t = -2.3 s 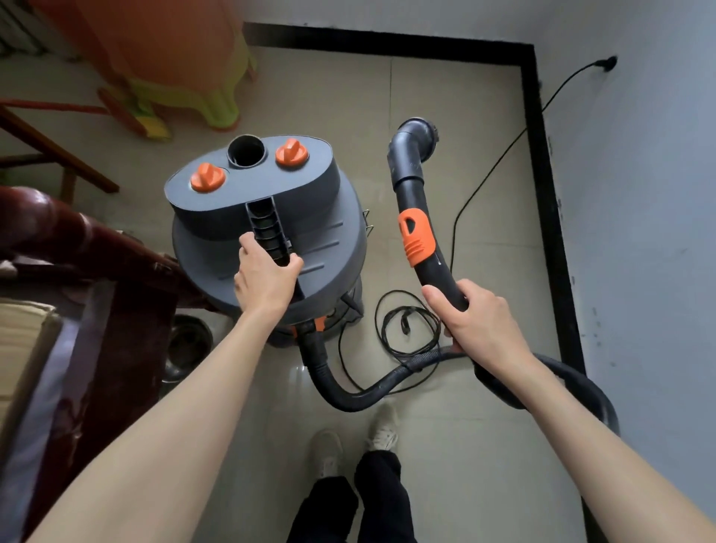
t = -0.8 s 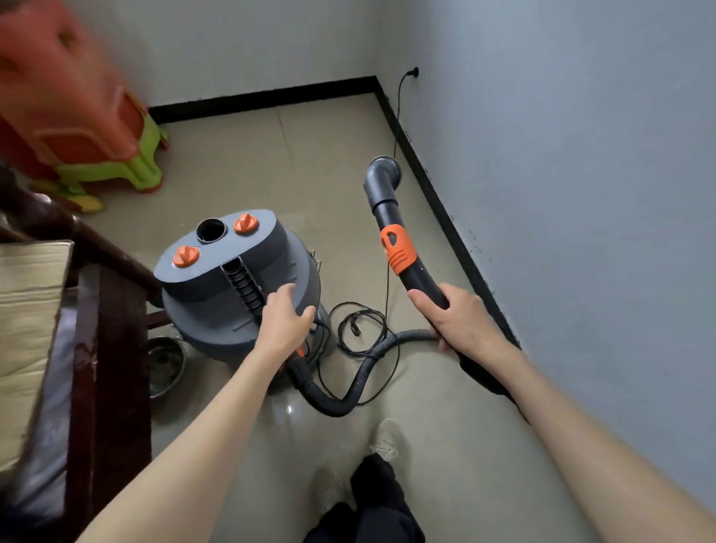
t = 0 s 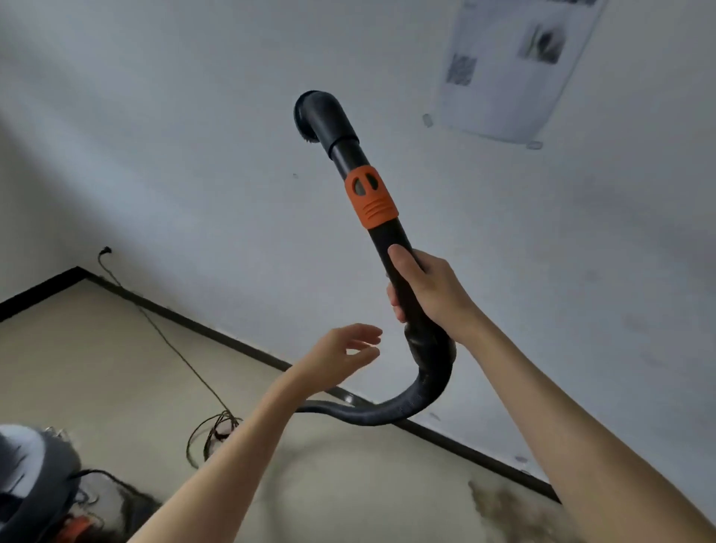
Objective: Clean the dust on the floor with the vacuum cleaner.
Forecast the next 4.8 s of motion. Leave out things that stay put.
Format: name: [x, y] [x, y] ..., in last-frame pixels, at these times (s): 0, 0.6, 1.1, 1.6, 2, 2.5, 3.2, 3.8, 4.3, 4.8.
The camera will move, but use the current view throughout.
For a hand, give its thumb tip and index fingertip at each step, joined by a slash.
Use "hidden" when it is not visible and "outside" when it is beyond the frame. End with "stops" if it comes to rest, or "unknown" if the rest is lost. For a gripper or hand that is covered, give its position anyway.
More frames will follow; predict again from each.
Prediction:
black vacuum wand and hose with orange slider: [385, 230] [671, 235] [523, 196] [288, 198] [228, 272] [242, 390] [240, 422] [238, 426] [240, 429] [243, 447]
black power cord: [215, 434] [215, 434] [215, 434] [215, 434] [215, 434] [215, 434] [215, 434] [175, 463] [179, 475] [174, 454]
left hand: [378, 348]/[383, 332] [510, 379]/[495, 359] [419, 362]/[414, 329] [290, 333]/[287, 324] [235, 380]/[235, 373] [214, 476]/[218, 473] [213, 472]/[209, 468] [195, 454]/[201, 455] [225, 464]/[218, 466] [192, 452]/[199, 452]
right hand: [387, 249]/[389, 279] [661, 243]/[610, 260] [453, 278]/[455, 275] [259, 279]/[274, 269] [247, 314]/[254, 306] [257, 412]/[265, 411] [253, 441]/[260, 442] [252, 447]/[259, 446] [257, 450]/[262, 447] [266, 461]/[268, 453]

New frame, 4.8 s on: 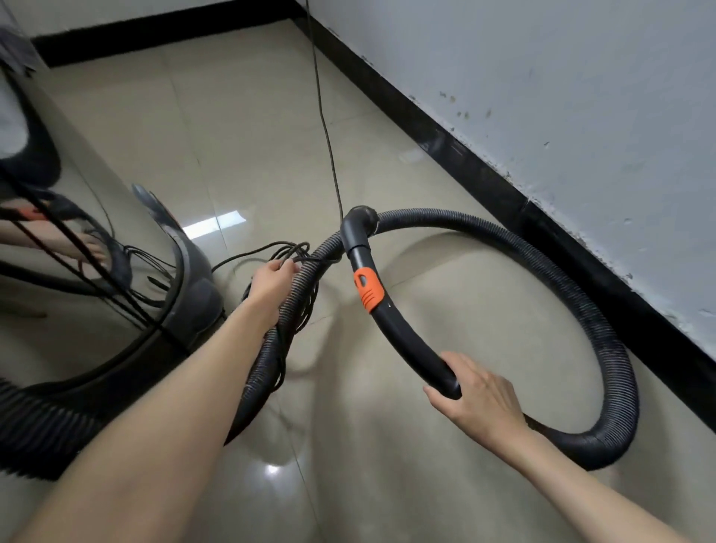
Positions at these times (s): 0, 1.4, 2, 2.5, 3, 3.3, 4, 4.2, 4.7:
black vacuum wand and hose with orange slider: [384, 315] [367, 231] [364, 255] [372, 268] [408, 248] [390, 213] [361, 170] [369, 159] [363, 153]
black power cord: [285, 263] [276, 262] [241, 271] [238, 275] [286, 296] [289, 300] [198, 234] [201, 232] [214, 252]
left hand: [290, 264]/[302, 272] [294, 251]/[287, 248] [329, 211]/[324, 249] [320, 232]/[317, 238] [291, 250]/[291, 248] [300, 241]/[306, 236] [314, 226]/[317, 211] [322, 224]/[322, 209] [329, 223]/[333, 226]
right hand: [422, 378]/[433, 361] [459, 214]/[444, 190] [430, 304]/[428, 282] [361, 266]/[370, 257] [392, 247]/[404, 259] [376, 243]/[399, 221] [346, 179]/[368, 163] [384, 129]/[394, 136] [308, 287]/[311, 269]

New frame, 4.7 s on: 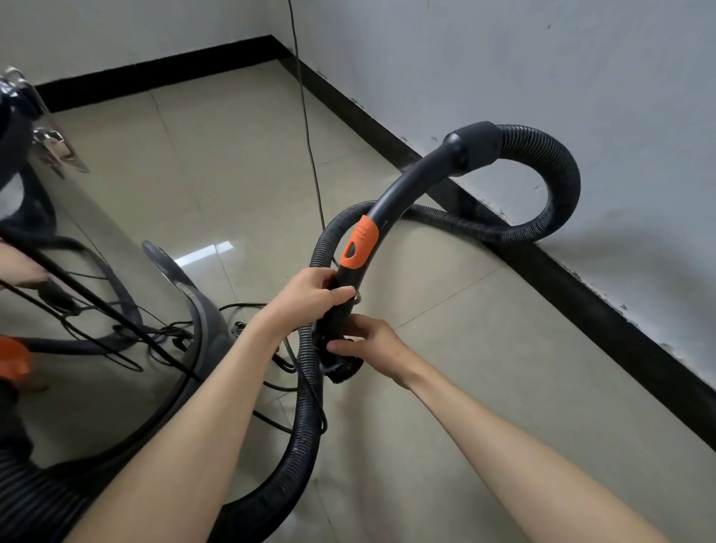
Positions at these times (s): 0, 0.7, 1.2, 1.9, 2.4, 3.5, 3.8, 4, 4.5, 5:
black vacuum wand and hose with orange slider: [378, 219] [394, 216] [353, 281] [419, 357] [408, 352] [525, 472] [494, 470] [588, 496] hidden hidden
black power cord: [268, 347] [265, 320] [261, 309] [278, 315] [278, 311] [331, 323] [318, 323] [306, 328] [303, 349] [303, 349]
left hand: [351, 287]/[354, 289] [367, 293]/[373, 285] [354, 255]/[343, 274] [387, 281]/[373, 303] [398, 274]/[391, 288] [369, 227]/[373, 244] [350, 223]/[356, 239] [345, 222]/[336, 229] [668, 191]/outside unknown
right hand: [332, 346]/[331, 326] [356, 342]/[359, 325] [388, 407]/[398, 388] [452, 407]/[451, 380] [391, 357]/[398, 354] [440, 450]/[439, 430] [397, 393]/[403, 387] [445, 410]/[458, 399] unknown

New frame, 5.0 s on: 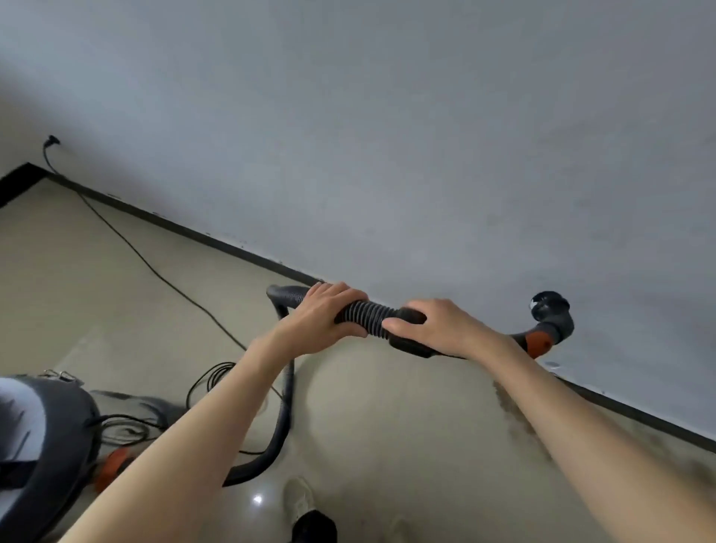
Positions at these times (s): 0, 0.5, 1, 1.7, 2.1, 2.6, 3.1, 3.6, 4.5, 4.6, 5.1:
black vacuum wand and hose with orange slider: [515, 345] [649, 369] outside outside outside [539, 449] [510, 431] [503, 423] [559, 440] [572, 446] [614, 468]
left hand: [368, 329]/[366, 298] [516, 382]/[502, 359] [654, 411]/[652, 398] outside [681, 443]/[674, 440] [530, 420]/[526, 429] [501, 409]/[501, 415] [499, 409]/[498, 412] [557, 429]/[549, 433] [570, 435]/[563, 439] [610, 456]/[604, 459]
right hand: [382, 324]/[405, 334] [673, 341]/[618, 365] outside outside [703, 464]/[707, 462] [537, 458]/[545, 464] [512, 440]/[520, 451] [513, 442]/[520, 447] [564, 456]/[567, 458] [577, 462]/[578, 464] [617, 486]/[622, 497]

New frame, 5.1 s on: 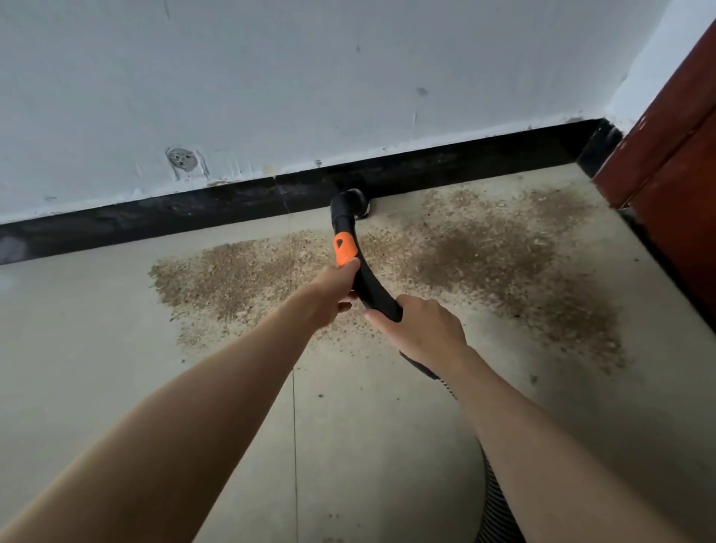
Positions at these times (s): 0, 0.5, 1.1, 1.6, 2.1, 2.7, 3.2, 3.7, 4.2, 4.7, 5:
black vacuum wand and hose with orange slider: [362, 278] [382, 268] [167, 308] [93, 354] [119, 341] [199, 325] [286, 304] [372, 285] [355, 277] [203, 303] [113, 359]
left hand: [354, 262]/[356, 277] [375, 251]/[379, 269] [151, 273]/[189, 295] [74, 320]/[120, 335] [102, 304]/[141, 325] [192, 293]/[216, 316] [282, 269]/[302, 296] [367, 248]/[381, 278] [354, 242]/[367, 273] [199, 269]/[219, 296] [101, 323]/[134, 345]
right hand: [365, 309]/[394, 325] [376, 296]/[404, 320] [147, 345]/[202, 348] [86, 393]/[141, 387] [103, 380]/[156, 381] [190, 363]/[232, 385] [283, 339]/[311, 376] [371, 320]/[396, 360] [350, 309]/[371, 347] [192, 333]/[230, 366] [97, 396]/[153, 411]

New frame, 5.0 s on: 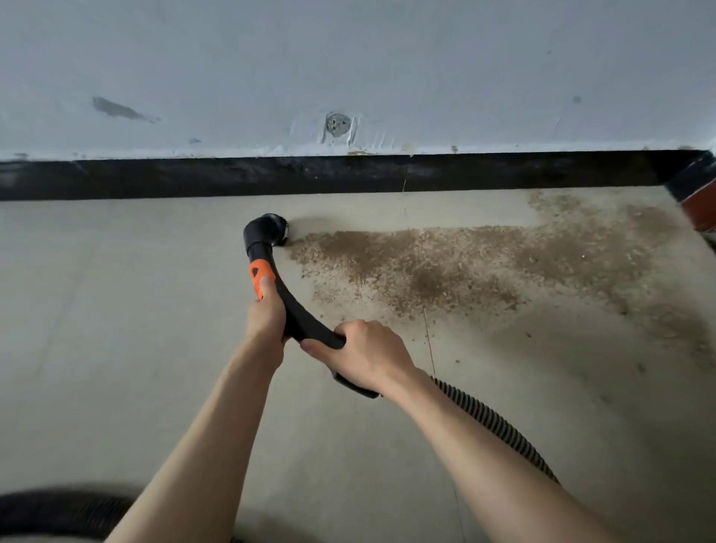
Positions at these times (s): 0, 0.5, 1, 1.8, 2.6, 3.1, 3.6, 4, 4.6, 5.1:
black vacuum wand and hose with orange slider: [288, 307] [302, 317] [346, 311] [414, 308] [458, 300] [520, 291] [564, 278] [520, 257] [382, 299] [263, 332]
left hand: [267, 271]/[281, 297] [284, 280]/[298, 304] [329, 269]/[338, 294] [398, 264]/[401, 291] [442, 261]/[448, 287] [507, 253]/[510, 279] [555, 242]/[555, 272] [515, 219]/[506, 244] [366, 258]/[367, 279] [241, 286]/[258, 307]
right hand: [301, 337]/[336, 357] [314, 350]/[348, 371] [357, 343]/[387, 370] [426, 340]/[453, 382] [471, 327]/[494, 368] [535, 320]/[562, 359] [573, 308]/[604, 349] [534, 276]/[533, 316] [399, 329]/[426, 371] [277, 366]/[322, 394]

